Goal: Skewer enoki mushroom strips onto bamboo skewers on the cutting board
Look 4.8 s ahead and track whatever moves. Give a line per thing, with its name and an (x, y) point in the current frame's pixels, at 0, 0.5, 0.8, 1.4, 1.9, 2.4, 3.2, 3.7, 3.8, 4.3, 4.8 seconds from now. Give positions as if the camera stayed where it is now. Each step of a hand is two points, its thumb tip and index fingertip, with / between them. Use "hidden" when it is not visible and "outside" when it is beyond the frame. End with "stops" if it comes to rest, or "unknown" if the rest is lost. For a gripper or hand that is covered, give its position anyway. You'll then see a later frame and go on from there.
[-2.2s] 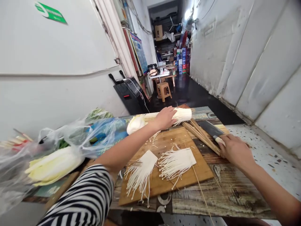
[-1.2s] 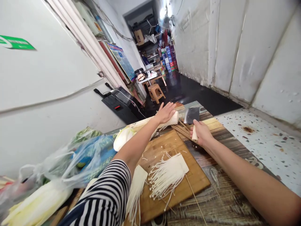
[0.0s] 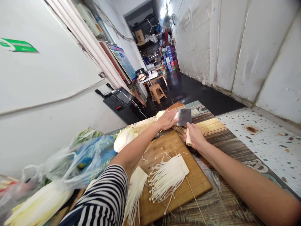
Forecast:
cleaver with pale handle: (186, 122) (185, 122) (185, 122) (183, 118) (182, 122) (179, 119) (173, 110) (163, 127) (170, 139) (189, 131) (177, 133)
small enoki strip: hidden hidden hidden hidden hidden hidden (169, 108) (149, 120) (161, 135) (166, 147) (168, 145)
left hand: (178, 119)/(178, 112) (178, 119)/(177, 111) (178, 119)/(178, 112) (177, 119)/(177, 112) (177, 119)/(176, 112) (176, 117)/(175, 111) (173, 108)/(173, 102) unknown
right hand: (186, 121)/(183, 123) (185, 122)/(182, 124) (184, 121)/(182, 123) (182, 118)/(181, 121) (178, 119)/(178, 121) (176, 118)/(176, 120) (170, 109)/(168, 112) (160, 125)/(158, 130) (168, 141)/(170, 144) (189, 137)/(196, 139) (181, 135)/(185, 132)

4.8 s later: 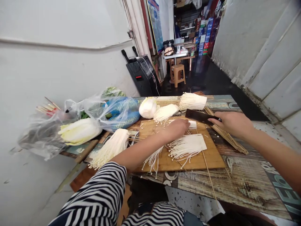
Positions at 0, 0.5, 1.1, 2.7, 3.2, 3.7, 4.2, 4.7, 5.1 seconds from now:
cleaver with pale handle: (203, 117) (207, 105) (231, 117) (240, 126) stops
small enoki strip: (191, 125) (193, 125) (189, 125) (176, 126) (195, 135) (215, 110) (196, 113) (195, 121) (192, 122)
left hand: (188, 127)/(189, 128) (190, 129)/(191, 128) (192, 127)/(190, 123) (174, 121)/(164, 122) (156, 123)/(156, 119) (162, 116)/(162, 114) (198, 123)/(195, 110) (192, 123)/(196, 122) (190, 122)/(191, 123)
right hand: (210, 120)/(214, 119) (214, 110)/(219, 112) (231, 123)/(233, 123) (176, 121)/(178, 121) (187, 126)/(191, 124) (215, 101)/(213, 105) (195, 109)/(193, 112) (200, 156)/(202, 147) (212, 173)/(210, 160)

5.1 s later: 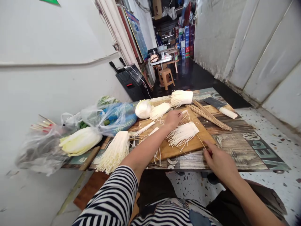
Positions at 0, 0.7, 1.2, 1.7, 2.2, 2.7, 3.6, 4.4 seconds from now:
small enoki strip: (184, 113) (188, 121) stops
left hand: (182, 114)/(183, 114) (187, 120)/(187, 122) (187, 122)/(189, 122) stops
right hand: (206, 150)/(203, 142) (209, 155)/(205, 148) (210, 155)/(205, 148) (210, 155)/(204, 147) (210, 154)/(205, 148) (210, 153)/(204, 147) (208, 151)/(203, 145) (205, 147)/(201, 143)

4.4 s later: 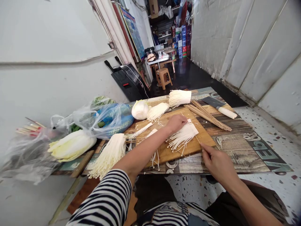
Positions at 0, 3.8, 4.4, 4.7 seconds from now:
narrower enoki fan on a bamboo skewer: (153, 143) (153, 143) (153, 143) (171, 142)
thin enoki strip: (143, 129) (143, 129) (143, 129) (149, 124)
left hand: (185, 122)/(188, 125) (139, 184)/(144, 185) (144, 140)/(148, 136) (150, 128)/(150, 128)
right hand: (205, 150)/(200, 145) (182, 198)/(181, 194) (175, 139)/(176, 140) (197, 147)/(197, 148)

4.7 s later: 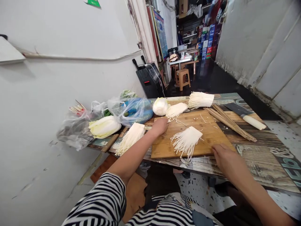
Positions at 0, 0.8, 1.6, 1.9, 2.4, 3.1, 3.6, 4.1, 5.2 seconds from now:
narrower enoki fan on a bamboo skewer: (188, 140) (199, 148) (207, 150) (206, 149) (206, 150) (206, 149) (205, 149) (203, 147) (201, 139)
thin enoki strip: (168, 121) (184, 114) (198, 127) (200, 127) (201, 127) (201, 127) (201, 128) (201, 128) hidden
left hand: (168, 124)/(168, 124) (183, 116)/(185, 111) (196, 128)/(198, 128) (199, 128)/(200, 128) (198, 129)/(199, 130) (199, 129)/(200, 130) (199, 129)/(200, 131) (199, 129)/(200, 132) (202, 127)/(201, 117)
right hand: (215, 150)/(213, 151) (228, 158)/(224, 158) (234, 169)/(227, 157) (234, 168)/(226, 157) (233, 168)/(225, 157) (234, 167)/(226, 157) (230, 167)/(224, 157) (227, 164)/(221, 153) (219, 153)/(216, 145)

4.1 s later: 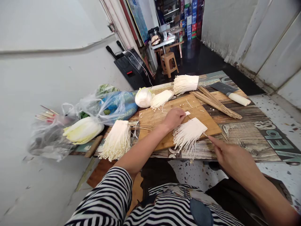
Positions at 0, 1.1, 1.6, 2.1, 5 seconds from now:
narrower enoki fan on a bamboo skewer: (190, 133) (187, 126) (169, 117) (102, 124) hidden
left hand: (185, 116)/(187, 118) (186, 113)/(185, 102) (176, 125)/(156, 98) (63, 148)/(70, 138) (171, 93)/(168, 90)
right hand: (214, 146)/(209, 136) (206, 136)/(203, 129) unknown

